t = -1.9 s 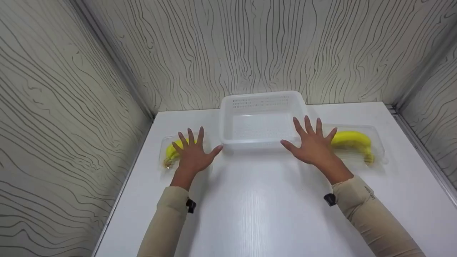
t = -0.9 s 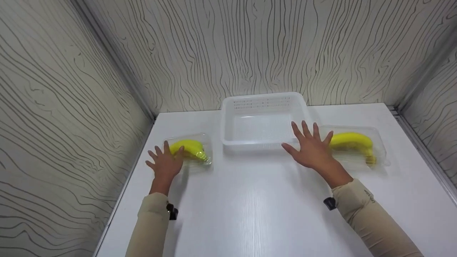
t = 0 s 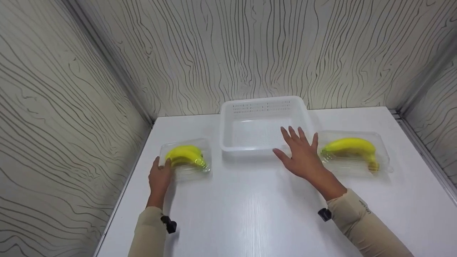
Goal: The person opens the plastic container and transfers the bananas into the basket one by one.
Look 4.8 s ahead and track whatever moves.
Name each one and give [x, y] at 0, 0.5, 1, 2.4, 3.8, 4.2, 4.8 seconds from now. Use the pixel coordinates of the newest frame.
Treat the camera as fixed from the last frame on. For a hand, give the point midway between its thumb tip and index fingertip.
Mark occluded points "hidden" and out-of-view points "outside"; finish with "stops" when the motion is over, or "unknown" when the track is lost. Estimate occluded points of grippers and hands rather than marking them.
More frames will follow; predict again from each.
clear plastic clamshell container: [186, 158] [186, 159] [190, 164] [193, 166] stops
small bunch of yellow bananas: [186, 153] [186, 153] [189, 157] [193, 158] stops
left hand: [168, 164] [168, 165] [171, 169] [176, 170] stops
right hand: [283, 145] [254, 156] [220, 165] [219, 162] stops

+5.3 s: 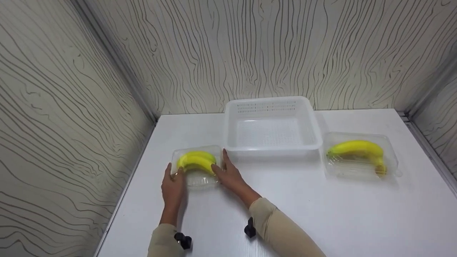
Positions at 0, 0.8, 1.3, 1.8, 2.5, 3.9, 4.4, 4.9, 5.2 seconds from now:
clear plastic clamshell container: [198, 167] [200, 167] [203, 167] [208, 169] [224, 175] [233, 182] stops
small bunch of yellow bananas: [198, 159] [200, 159] [204, 158] [208, 160] [222, 167] [232, 173] stops
left hand: [180, 172] [182, 172] [187, 171] [192, 173] [206, 179] [215, 188] [218, 193] stops
right hand: [224, 163] [227, 163] [231, 162] [236, 164] [252, 173] [262, 180] stops

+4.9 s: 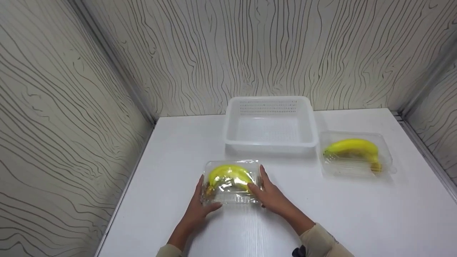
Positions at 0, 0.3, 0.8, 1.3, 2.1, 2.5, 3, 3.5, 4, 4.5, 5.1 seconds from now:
right hand: [261, 180] [261, 180] [261, 179] [251, 179] [234, 189] stops

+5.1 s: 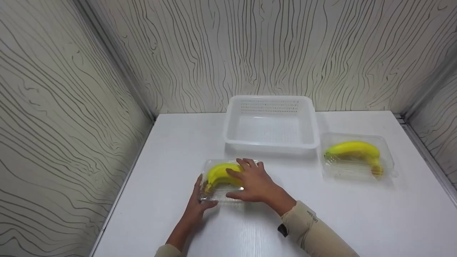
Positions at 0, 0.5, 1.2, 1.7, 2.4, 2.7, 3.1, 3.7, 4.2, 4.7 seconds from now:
right hand: [232, 188] [232, 188] [232, 188] [232, 188] [232, 187] [232, 187] [234, 182] [235, 188] [241, 188] [242, 184]

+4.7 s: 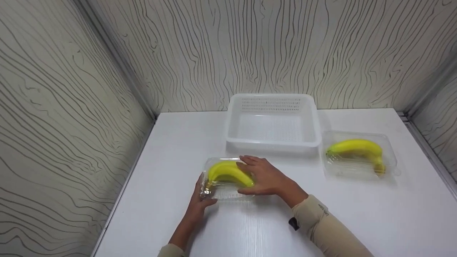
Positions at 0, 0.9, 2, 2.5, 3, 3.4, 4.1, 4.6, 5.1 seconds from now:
clear plastic clamshell container: [231, 178] [229, 178] [231, 176] [233, 172] [232, 169] stops
right hand: [243, 182] [243, 174] [249, 154] [251, 146] [255, 134] [256, 128] [259, 137] [259, 141] [261, 140]

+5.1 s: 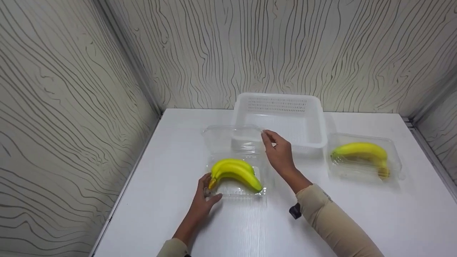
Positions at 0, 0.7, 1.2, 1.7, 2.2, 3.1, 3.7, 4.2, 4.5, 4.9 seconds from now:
right hand: [267, 139] [270, 149] [257, 166] [237, 178] stops

